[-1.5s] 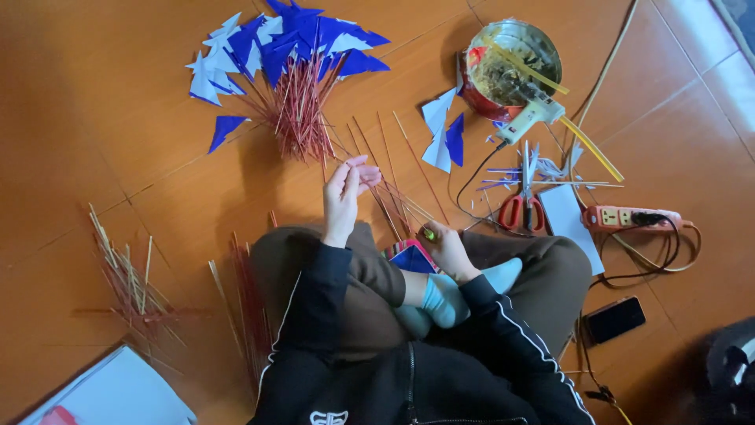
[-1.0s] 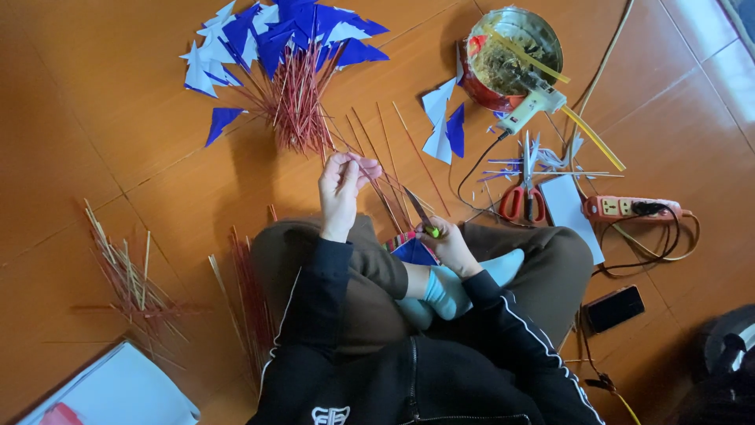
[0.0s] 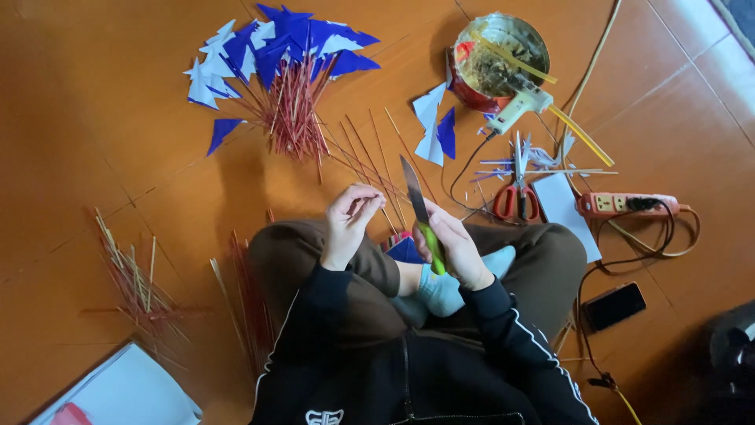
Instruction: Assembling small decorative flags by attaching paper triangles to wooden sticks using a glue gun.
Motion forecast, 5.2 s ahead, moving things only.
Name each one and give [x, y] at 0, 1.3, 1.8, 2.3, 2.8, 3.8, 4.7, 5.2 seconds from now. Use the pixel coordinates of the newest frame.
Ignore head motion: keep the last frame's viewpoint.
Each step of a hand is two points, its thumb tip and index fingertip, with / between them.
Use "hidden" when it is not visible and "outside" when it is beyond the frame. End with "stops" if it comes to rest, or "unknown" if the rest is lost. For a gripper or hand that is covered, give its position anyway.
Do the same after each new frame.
green-handled knife: [422, 217] [426, 240] [430, 240] [439, 230] [430, 226] [432, 225] [420, 225] [412, 208]
thin red wooden stick: [389, 198] [405, 216] [409, 217] [415, 215] [419, 210] [446, 202] [407, 210] [374, 207]
left hand: [379, 197]/[381, 197] [410, 218]/[405, 217] [416, 220]/[410, 219] [420, 221]/[414, 218] [420, 214]/[416, 212] [414, 214]/[408, 214] [421, 212]/[425, 200] [401, 199]/[403, 196]
right hand: [432, 214]/[406, 200] [433, 241]/[413, 213] [438, 242]/[421, 219] [451, 233]/[432, 206] [439, 225]/[415, 214] [441, 223]/[419, 207] [422, 217]/[410, 205] [417, 217]/[411, 193]

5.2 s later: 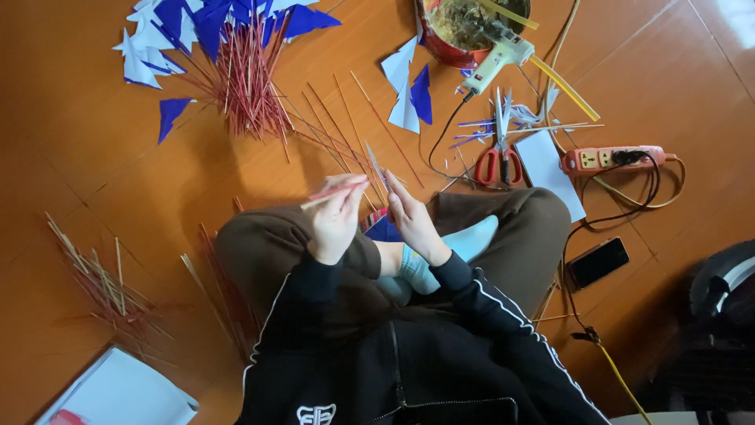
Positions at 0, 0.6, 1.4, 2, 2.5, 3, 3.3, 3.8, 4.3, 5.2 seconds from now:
green-handled knife: [383, 183] [402, 190] [408, 147] [396, 184] [393, 184] [403, 151] [369, 174] [378, 168] [378, 149] [385, 160]
thin red wooden stick: [335, 192] [332, 151] hidden hidden hidden hidden hidden hidden hidden hidden
left hand: [365, 181]/[366, 178] [339, 145]/[337, 146] [337, 152]/[336, 148] [302, 123]/[299, 115] [301, 128]/[302, 117] [288, 133]/[280, 124] [290, 136]/[283, 126] [345, 158]/[346, 155] [336, 162]/[336, 158] [329, 148]/[333, 143]
right hand: [389, 193]/[382, 167] [385, 206]/[385, 195] [415, 158]/[418, 158] [382, 203]/[385, 198] [376, 209]/[381, 202] [401, 170]/[407, 161] [374, 186]/[384, 185] [372, 179]/[377, 175] [382, 161]/[387, 160] [371, 170]/[375, 165]

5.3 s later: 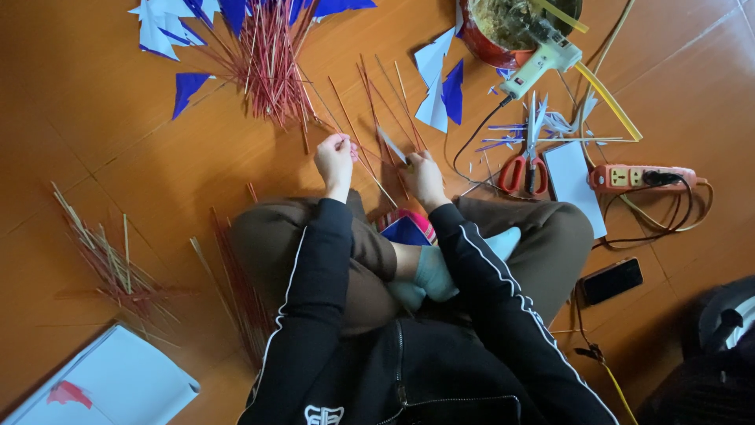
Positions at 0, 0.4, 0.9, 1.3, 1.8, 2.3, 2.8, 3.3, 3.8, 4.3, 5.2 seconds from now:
green-handled knife: [400, 153] [412, 155] [386, 165] [416, 144] [402, 157] [390, 181] [401, 185] [390, 199] [394, 207] [396, 207] [402, 208]
thin red wooden stick: hidden hidden hidden [361, 143] [359, 134] [338, 131] [379, 155] [371, 171] [374, 180] [379, 182] [383, 187]
left hand: [349, 141]/[352, 138] [354, 142]/[354, 141] [342, 143]/[342, 143] [362, 131]/[357, 123] [356, 119]/[354, 115] [325, 124]/[321, 102] [365, 160]/[373, 155] [370, 167]/[378, 172] [375, 175]/[379, 182] [380, 181]/[381, 188] [383, 185]/[382, 192]
right hand: [400, 171]/[406, 162] [401, 168]/[405, 164] [385, 177]/[394, 174] [394, 164]/[401, 160] [388, 181]/[391, 175] [379, 173]/[377, 162] [408, 182]/[389, 148] [397, 197]/[378, 167] [400, 203]/[383, 176] [403, 209]/[385, 184] [407, 206]/[392, 190]

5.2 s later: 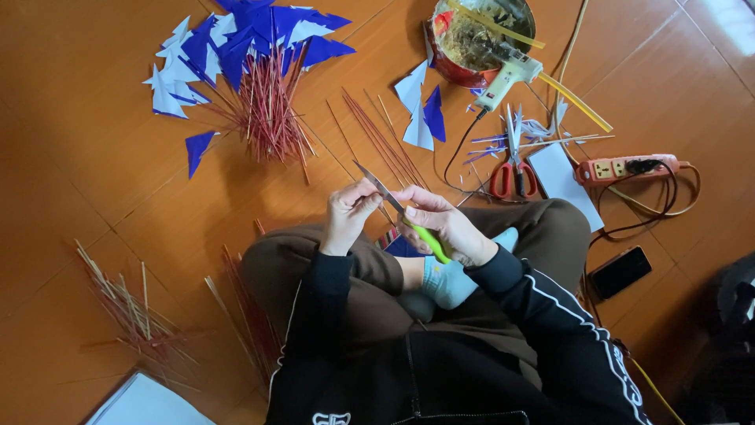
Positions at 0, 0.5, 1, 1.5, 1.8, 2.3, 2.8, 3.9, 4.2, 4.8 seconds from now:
green-handled knife: [402, 213] [408, 210] [399, 210] [394, 220] [401, 214] [396, 223] [383, 174] [466, 202] [410, 181] [407, 183]
thin red wooden stick: [383, 196] [389, 198] [381, 202] [388, 204] [391, 195] [417, 193] [347, 206] hidden hidden hidden
left hand: [382, 195]/[383, 202] [390, 202]/[390, 202] [384, 204]/[385, 205] [389, 206]/[385, 209] [385, 204]/[383, 207] [388, 210]/[384, 215] [373, 186]/[371, 182] [350, 158]/[336, 157] [355, 163]/[347, 155] [373, 149]/[372, 145]
right hand: [407, 210]/[392, 197] [412, 206]/[398, 194] [404, 206]/[381, 187] [399, 216]/[379, 202] [405, 208]/[383, 198] [399, 217]/[383, 215] [383, 189]/[385, 152] [448, 202]/[451, 184] [408, 195]/[416, 191] [395, 197]/[397, 192]

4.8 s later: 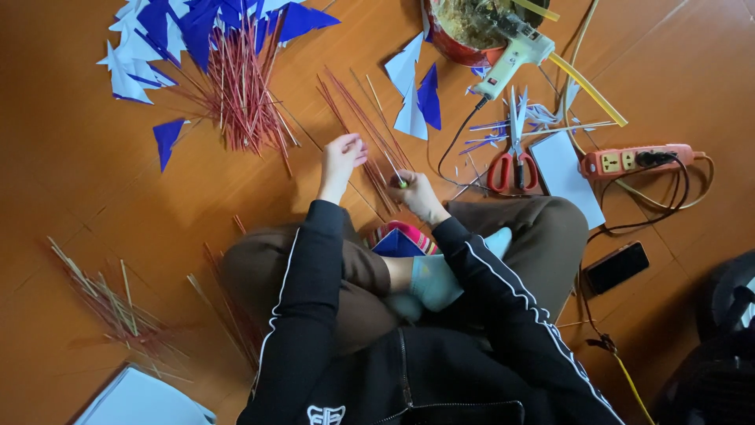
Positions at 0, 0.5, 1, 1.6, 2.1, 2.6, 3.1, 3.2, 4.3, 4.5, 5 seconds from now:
green-handled knife: [398, 177] [405, 171] [404, 163] [445, 164] [588, 256] hidden hidden hidden hidden hidden hidden
white hot glue gun: [523, 51] [523, 51] [523, 51] [523, 51] [523, 51] [523, 51] [523, 51] [523, 51] [543, 58] [520, 127] [442, 224]
white paper triangle: [410, 119] [410, 119] [410, 119] [410, 119] [410, 119] [410, 119] [375, 158] [371, 178] [353, 156] [353, 155] [352, 178]
left hand: [360, 140]/[359, 134] [351, 142]/[351, 139] [351, 148]/[348, 145] [365, 158]/[360, 145] [394, 184]/[399, 178] [397, 183]/[402, 178] [374, 176]/[359, 157] [376, 182]/[352, 140] [361, 162]/[360, 166] [360, 160]/[359, 164] [343, 190]/[344, 189]
right hand: [384, 192]/[387, 187] [392, 181]/[395, 178] [400, 175]/[408, 175] [440, 184]/[444, 174] [581, 253]/[578, 256] [481, 184]/[476, 167] [389, 173]/[390, 167] [391, 188]/[391, 182] [505, 78]/[524, 74] [492, 141]/[488, 120] [433, 251]/[442, 223]

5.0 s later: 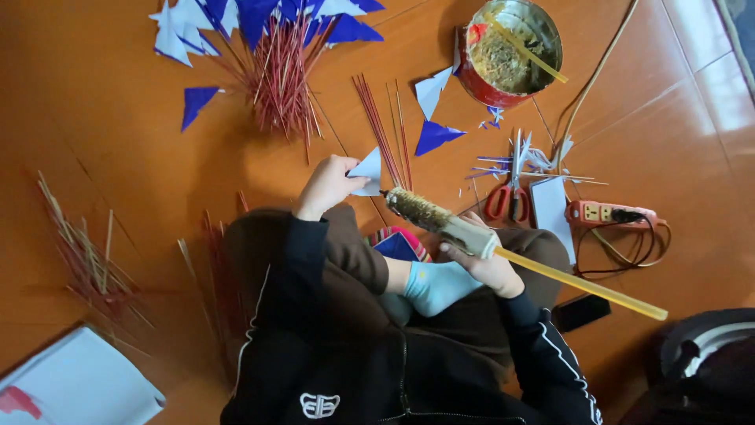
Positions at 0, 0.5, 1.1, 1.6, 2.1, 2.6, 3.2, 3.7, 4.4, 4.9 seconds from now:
white hot glue gun: [448, 227] [437, 230] [445, 213] [451, 204] [446, 208] [442, 223] [448, 208] [452, 207] [441, 216] [550, 97]
white paper triangle: [368, 174] [370, 175] [375, 182] [377, 187] [373, 185] [373, 179] [376, 188] [372, 180] [372, 178] [359, 158]
left hand: [362, 179]/[362, 180] [364, 181]/[351, 186] [370, 188]/[373, 181] [373, 189]/[378, 167] [373, 189]/[376, 169] [370, 187]/[376, 166] [373, 189]/[378, 168] [369, 185]/[371, 169] [370, 182]/[359, 188] [355, 162]/[346, 169]
right hand: [435, 250]/[447, 227] [432, 247]/[443, 234] [435, 237]/[449, 221] [434, 226]/[451, 210] [434, 227]/[446, 212] [434, 244]/[445, 223] [438, 230]/[447, 218] [429, 231]/[444, 210] [432, 240]/[443, 222] [534, 91]/[531, 107]

